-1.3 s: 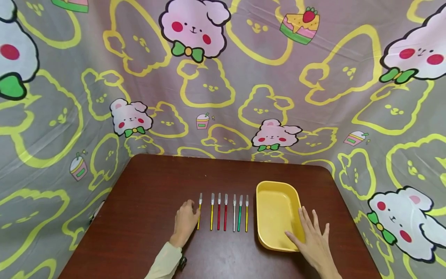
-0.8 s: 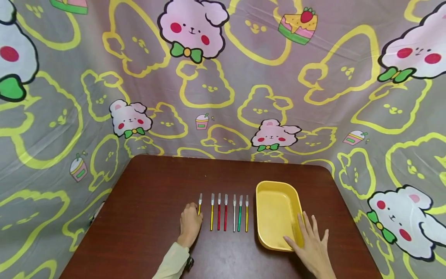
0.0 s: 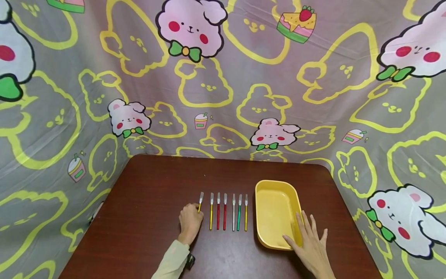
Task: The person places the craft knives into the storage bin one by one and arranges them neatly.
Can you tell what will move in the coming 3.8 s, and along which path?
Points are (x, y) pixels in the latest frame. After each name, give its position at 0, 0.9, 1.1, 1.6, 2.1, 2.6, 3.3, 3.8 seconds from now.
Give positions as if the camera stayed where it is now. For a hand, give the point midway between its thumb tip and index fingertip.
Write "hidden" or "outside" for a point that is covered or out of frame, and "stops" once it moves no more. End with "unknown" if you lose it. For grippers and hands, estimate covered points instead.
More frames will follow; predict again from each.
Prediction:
gold craft knife: (199, 210) (216, 208) (224, 206) (246, 205) (267, 212) (285, 221) (288, 227) (291, 227)
left hand: (199, 210) (216, 208) (224, 207) (246, 205) (267, 211) (285, 218) (289, 225) (290, 227)

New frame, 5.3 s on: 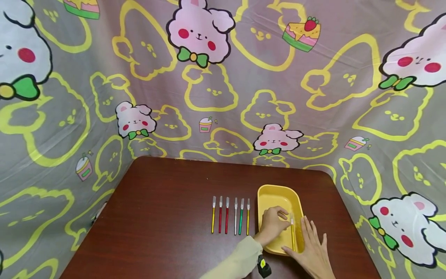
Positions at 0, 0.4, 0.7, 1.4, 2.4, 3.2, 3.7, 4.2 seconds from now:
left hand: (290, 220) (279, 217) (271, 217) (241, 217) (213, 215) stops

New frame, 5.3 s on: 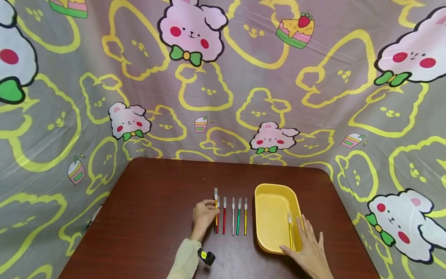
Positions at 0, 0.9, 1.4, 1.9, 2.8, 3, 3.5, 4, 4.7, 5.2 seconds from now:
gold craft knife: (216, 207) (259, 207) (274, 213) (283, 226) (287, 232) stops
left hand: (217, 207) (259, 209) (274, 215) (283, 227) (286, 233) (285, 234) (287, 229) (281, 221) (265, 214) (252, 214)

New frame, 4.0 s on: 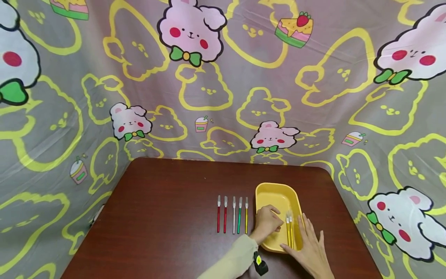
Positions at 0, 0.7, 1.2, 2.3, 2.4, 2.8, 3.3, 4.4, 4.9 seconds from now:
left hand: (281, 220) (265, 213) (252, 213) (224, 214) (222, 214) (216, 213) stops

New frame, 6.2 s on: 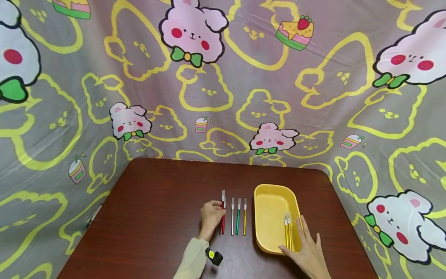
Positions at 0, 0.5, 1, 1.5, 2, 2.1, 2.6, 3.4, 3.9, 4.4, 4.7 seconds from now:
red craft knife: (223, 209) (229, 209) (244, 210) (258, 216) (272, 219) (272, 219) (279, 224) (282, 230) stops
left hand: (223, 209) (229, 209) (244, 210) (259, 214) (272, 218) (273, 218) (278, 223) (281, 230) (281, 231) (281, 231) (281, 228)

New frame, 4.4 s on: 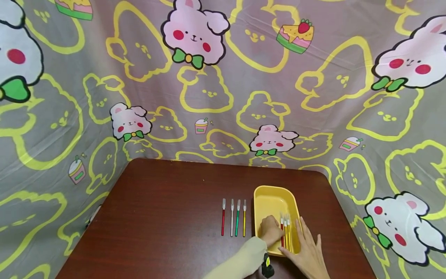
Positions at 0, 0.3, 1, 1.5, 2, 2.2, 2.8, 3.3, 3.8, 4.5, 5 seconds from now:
red craft knife: (223, 217) (223, 217) (223, 217) (223, 217) (223, 217) (223, 217) (223, 217) (224, 218) (224, 217) (224, 217) (230, 210)
left hand: (281, 232) (281, 229) (267, 222) (253, 219) (237, 217) (232, 216) (223, 216) (224, 215) (225, 216) (225, 217) (231, 210)

